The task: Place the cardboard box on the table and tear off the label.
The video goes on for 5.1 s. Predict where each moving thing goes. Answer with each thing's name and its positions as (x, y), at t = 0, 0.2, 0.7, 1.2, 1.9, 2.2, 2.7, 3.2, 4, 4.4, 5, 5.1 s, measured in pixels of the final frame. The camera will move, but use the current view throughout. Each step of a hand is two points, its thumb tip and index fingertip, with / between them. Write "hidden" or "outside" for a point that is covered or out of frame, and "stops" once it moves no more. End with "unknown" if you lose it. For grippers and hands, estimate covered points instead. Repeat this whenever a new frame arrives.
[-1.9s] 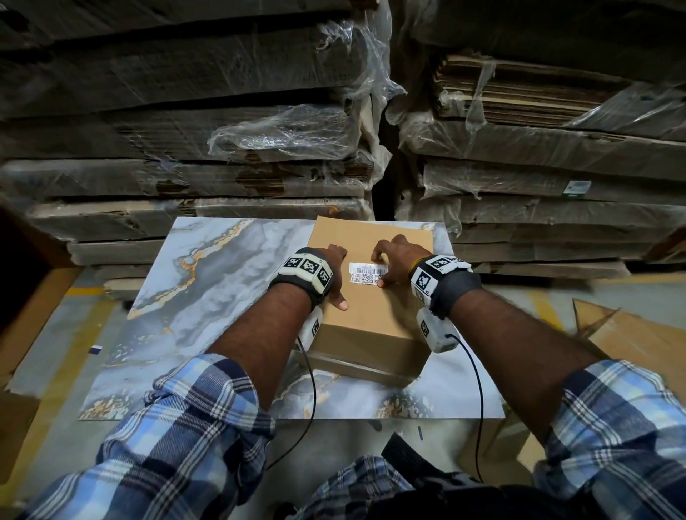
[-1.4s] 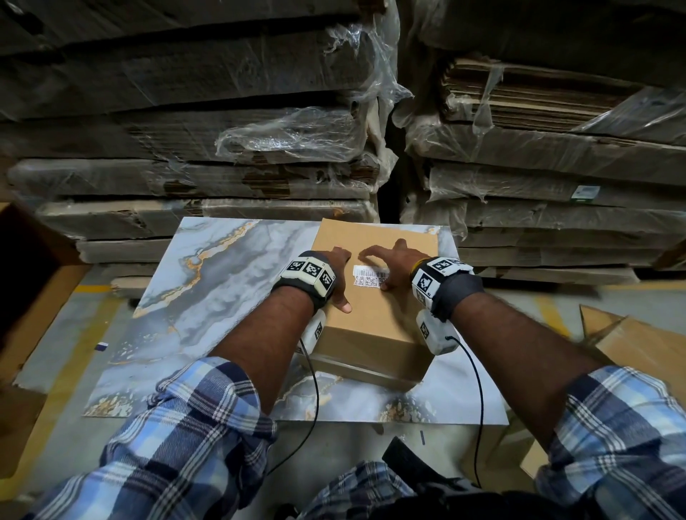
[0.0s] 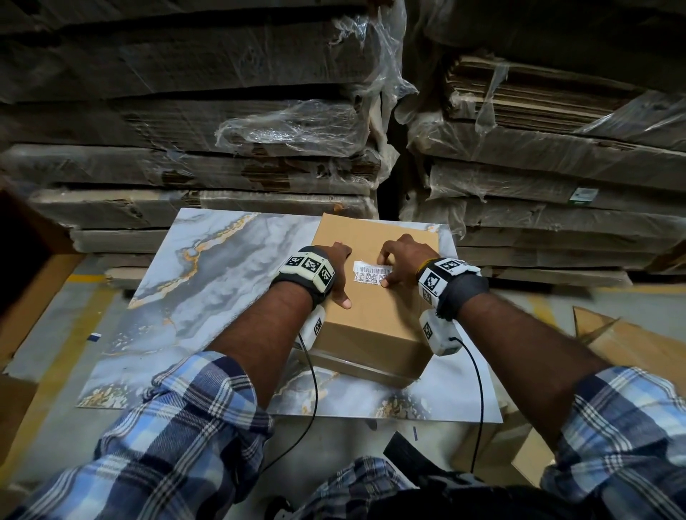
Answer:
right hand: (383, 286)/(382, 263) (381, 287)/(380, 262) (382, 286)/(380, 258) (384, 286)/(371, 260) (382, 285)/(368, 258) (383, 287)/(371, 258) (383, 286)/(378, 264) (385, 286)/(383, 268) (379, 290)/(377, 271) (368, 279)/(371, 261) (373, 266)/(369, 263) (376, 271)/(374, 262)

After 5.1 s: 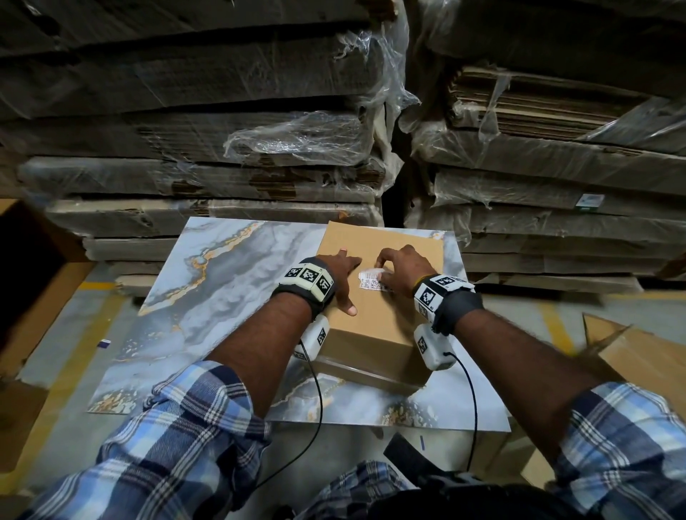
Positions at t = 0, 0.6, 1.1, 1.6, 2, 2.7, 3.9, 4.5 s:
white barcode label: (374, 280) (378, 282) (373, 281) (380, 281) (379, 280) (378, 279) (357, 223) (356, 230)
left hand: (349, 313)/(357, 256) (349, 314)/(358, 257) (367, 302)/(364, 265) (359, 273)/(363, 266) (364, 269)/(362, 263) (365, 271)/(362, 262) (350, 292)/(342, 237) (344, 303)/(339, 235)
right hand: (380, 278)/(378, 269) (391, 273)/(389, 266) (385, 275)/(384, 263) (396, 271)/(395, 272) (395, 269)/(396, 269) (395, 270)/(396, 267) (361, 319)/(363, 282) (358, 307)/(361, 271)

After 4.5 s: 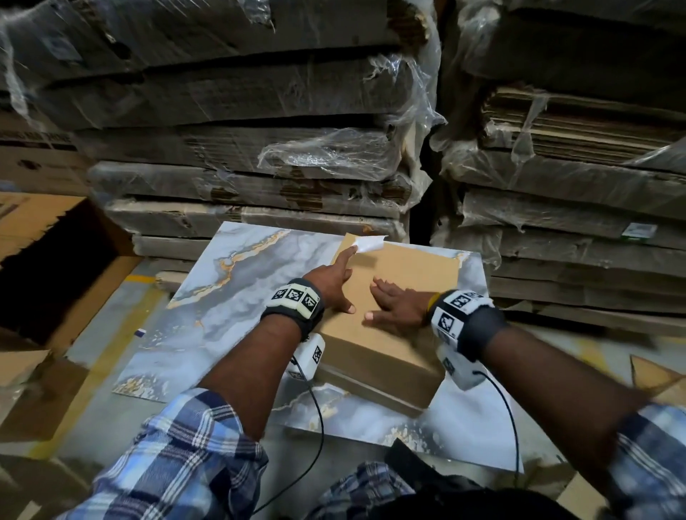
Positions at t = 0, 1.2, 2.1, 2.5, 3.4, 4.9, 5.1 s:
white barcode label: (369, 243) (373, 256) (375, 257) (376, 250) stops
right hand: (363, 319)/(372, 284) (364, 331)/(372, 293) (356, 323)/(373, 288) (360, 329)/(372, 294) (367, 319)/(388, 286) (359, 356)/(365, 305) (365, 330)/(371, 288)

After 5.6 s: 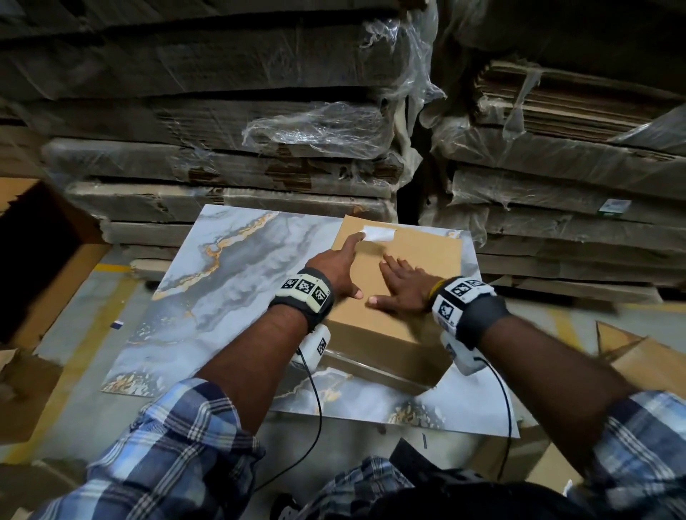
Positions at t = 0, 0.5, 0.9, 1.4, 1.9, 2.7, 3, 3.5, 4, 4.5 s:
plain brown cardboard box: (393, 301) (393, 301) (393, 301) (393, 301) (393, 301) (399, 291) (386, 287) (300, 350) outside outside
white barcode label: (378, 234) (378, 233) (378, 234) (377, 233) (374, 231) (372, 249) (334, 254) (240, 372) outside outside
left hand: (359, 297)/(360, 234) (358, 298)/(360, 235) (358, 296)/(360, 234) (359, 298)/(359, 235) (358, 298)/(357, 234) (360, 256)/(358, 263) (327, 265)/(322, 278) (246, 376)/(239, 385) outside outside
right hand: (368, 306)/(378, 265) (366, 319)/(378, 274) (363, 313)/(379, 268) (370, 327)/(373, 282) (384, 331)/(369, 294) (406, 303)/(422, 265) (389, 312)/(403, 275) (307, 387)/(315, 332) outside outside

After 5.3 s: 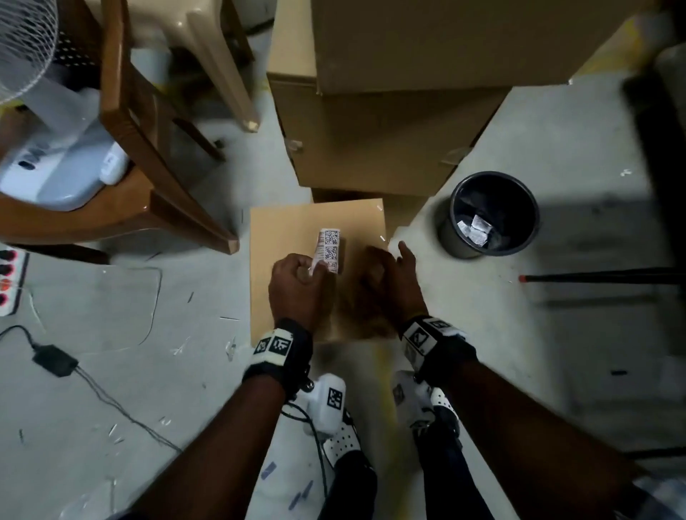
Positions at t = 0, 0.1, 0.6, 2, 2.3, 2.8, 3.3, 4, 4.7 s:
plain brown cardboard box: (319, 270) (313, 284) (313, 284) (313, 284) (313, 284) (313, 284) (313, 284) (313, 284) hidden
white barcode label: (328, 251) (356, 250) (491, 238) (504, 221) (498, 221) (495, 226) (497, 226) (554, 238) hidden
left hand: (319, 264)/(311, 268) (343, 263)/(338, 270) (471, 251)/(464, 258) (491, 232)/(474, 221) (486, 241)/(474, 229) (479, 244)/(472, 231) (485, 238)/(486, 235) (552, 283)/(554, 280) outside
right hand: (355, 284)/(374, 247) (380, 269)/(388, 252) (482, 260)/(489, 263) (497, 245)/(499, 241) (494, 235)/(495, 239) (496, 228)/(498, 235) (503, 232)/(498, 231) (576, 284)/(572, 286) outside

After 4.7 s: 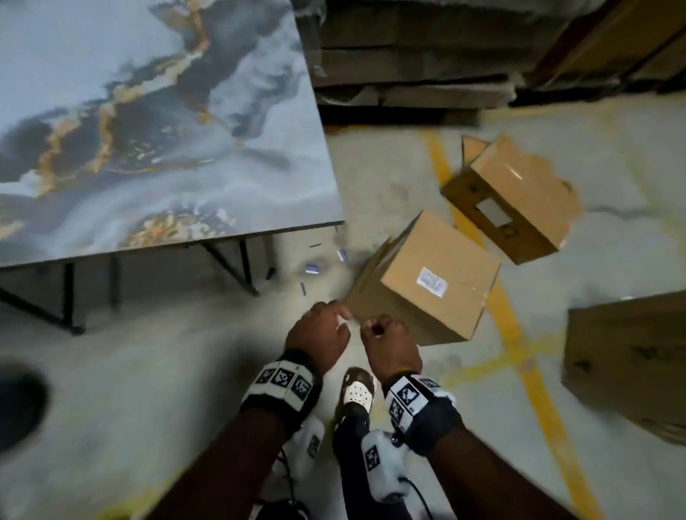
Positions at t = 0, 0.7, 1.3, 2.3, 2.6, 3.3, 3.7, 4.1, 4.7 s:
taped cardboard box with barcode sticker: (429, 281) (459, 267) (496, 267) (450, 170) (439, 166) outside outside outside outside
left hand: (333, 331)/(342, 322) (424, 267)/(429, 248) (435, 268)/(454, 236) (291, 227)/(263, 193) (268, 219)/(280, 239) (173, 66)/(112, 148) unknown
right hand: (354, 329)/(351, 334) (458, 290)/(470, 274) (506, 296)/(517, 268) (304, 114)/(342, 30) (348, 79)/(390, 21) unknown

